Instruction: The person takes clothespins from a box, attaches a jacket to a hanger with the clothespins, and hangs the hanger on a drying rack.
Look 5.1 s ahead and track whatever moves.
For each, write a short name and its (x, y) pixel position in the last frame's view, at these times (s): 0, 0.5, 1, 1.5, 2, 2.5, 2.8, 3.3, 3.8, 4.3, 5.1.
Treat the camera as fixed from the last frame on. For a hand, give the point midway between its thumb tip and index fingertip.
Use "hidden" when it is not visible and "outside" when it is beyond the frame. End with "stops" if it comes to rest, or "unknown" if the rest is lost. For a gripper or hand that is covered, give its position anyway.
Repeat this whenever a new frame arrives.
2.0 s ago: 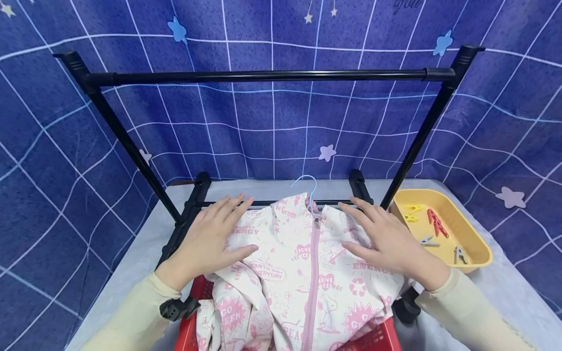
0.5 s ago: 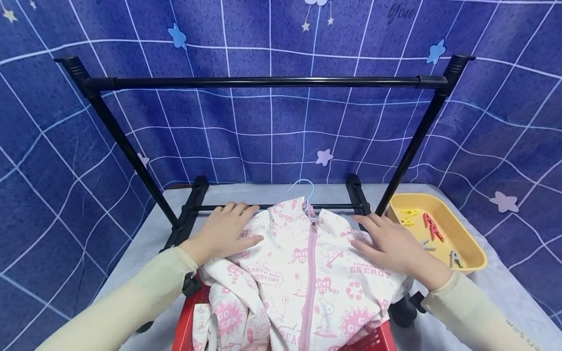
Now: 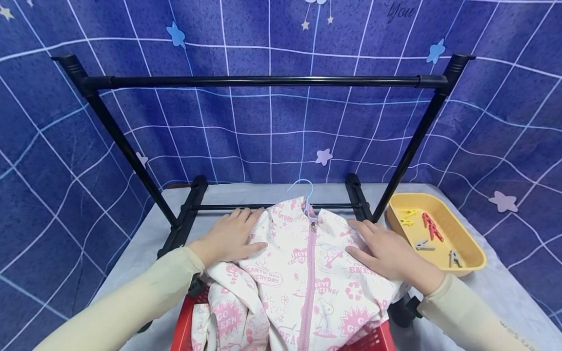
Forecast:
white and pink jacket on a blue hanger: (296, 277) (296, 277) (296, 277) (296, 276) (296, 275) (296, 273) (296, 271) (297, 268) (297, 265) (298, 261) (299, 258)
left hand: (258, 225) (258, 227) (257, 226) (256, 226) (254, 224) (252, 221) (250, 218) (248, 216) (243, 210) (240, 205) (237, 201)
right hand: (343, 235) (339, 236) (338, 235) (340, 237) (344, 232) (345, 227) (345, 223) (347, 219) (347, 212) (350, 208) (352, 200)

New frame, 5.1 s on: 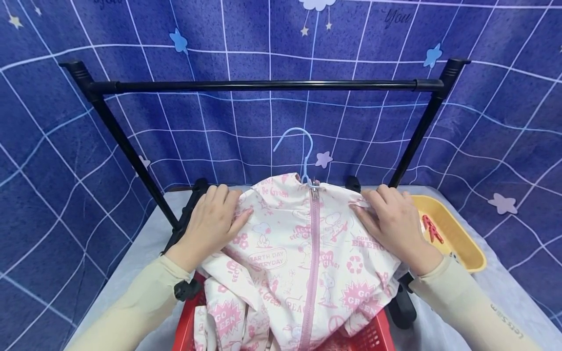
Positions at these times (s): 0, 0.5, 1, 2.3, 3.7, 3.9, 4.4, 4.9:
left hand: (238, 202) (235, 198) (232, 194) (231, 195) (256, 195) stops
right hand: (351, 201) (355, 195) (358, 188) unknown

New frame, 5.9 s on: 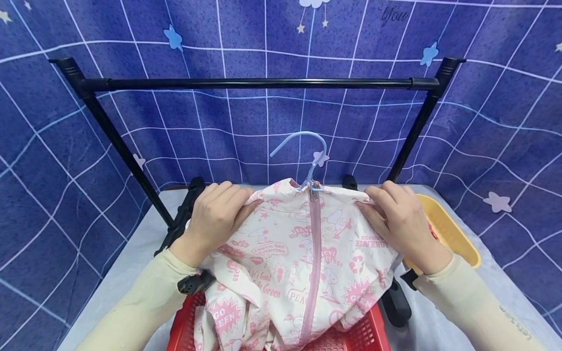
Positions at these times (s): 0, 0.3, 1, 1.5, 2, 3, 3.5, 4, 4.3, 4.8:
right hand: (357, 198) (355, 200) (358, 202) (375, 196) (389, 191) (414, 187) (421, 186) (425, 185) stops

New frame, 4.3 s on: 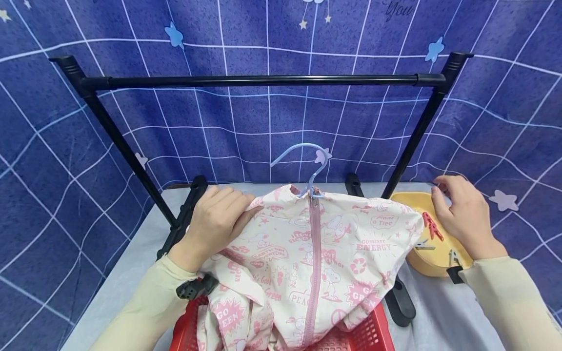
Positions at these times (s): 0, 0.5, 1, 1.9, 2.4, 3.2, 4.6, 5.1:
right hand: (431, 185) (430, 188) (427, 189) (426, 196) (426, 199) (428, 211) unknown

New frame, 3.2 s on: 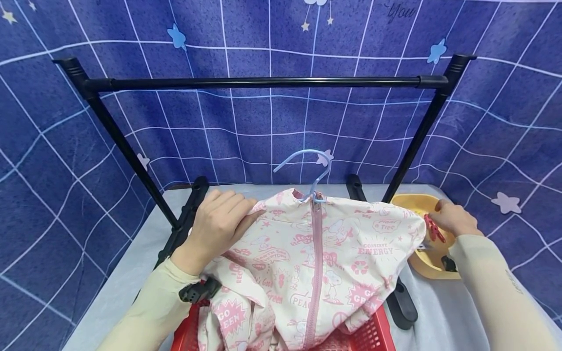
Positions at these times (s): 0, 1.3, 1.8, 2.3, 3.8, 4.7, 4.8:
red clothespin: (436, 232) hidden hidden hidden (426, 201) (422, 194) (423, 192)

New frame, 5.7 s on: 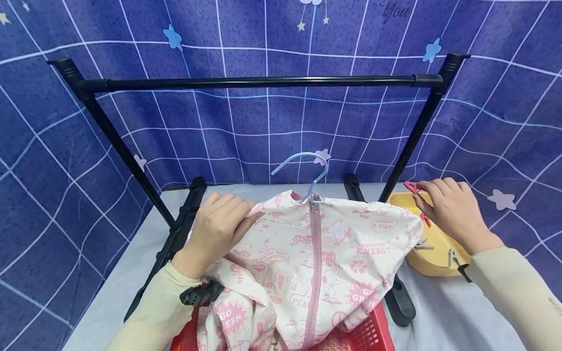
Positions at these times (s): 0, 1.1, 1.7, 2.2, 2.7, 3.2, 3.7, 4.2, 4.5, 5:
red clothespin: (412, 186) (400, 186) (389, 199) (375, 209) (369, 209) (365, 209) (364, 212) (364, 215) (363, 217) (361, 219)
right hand: (412, 189) (407, 185) (396, 196) (383, 204) (378, 207) (374, 205) (376, 206) (376, 211) stops

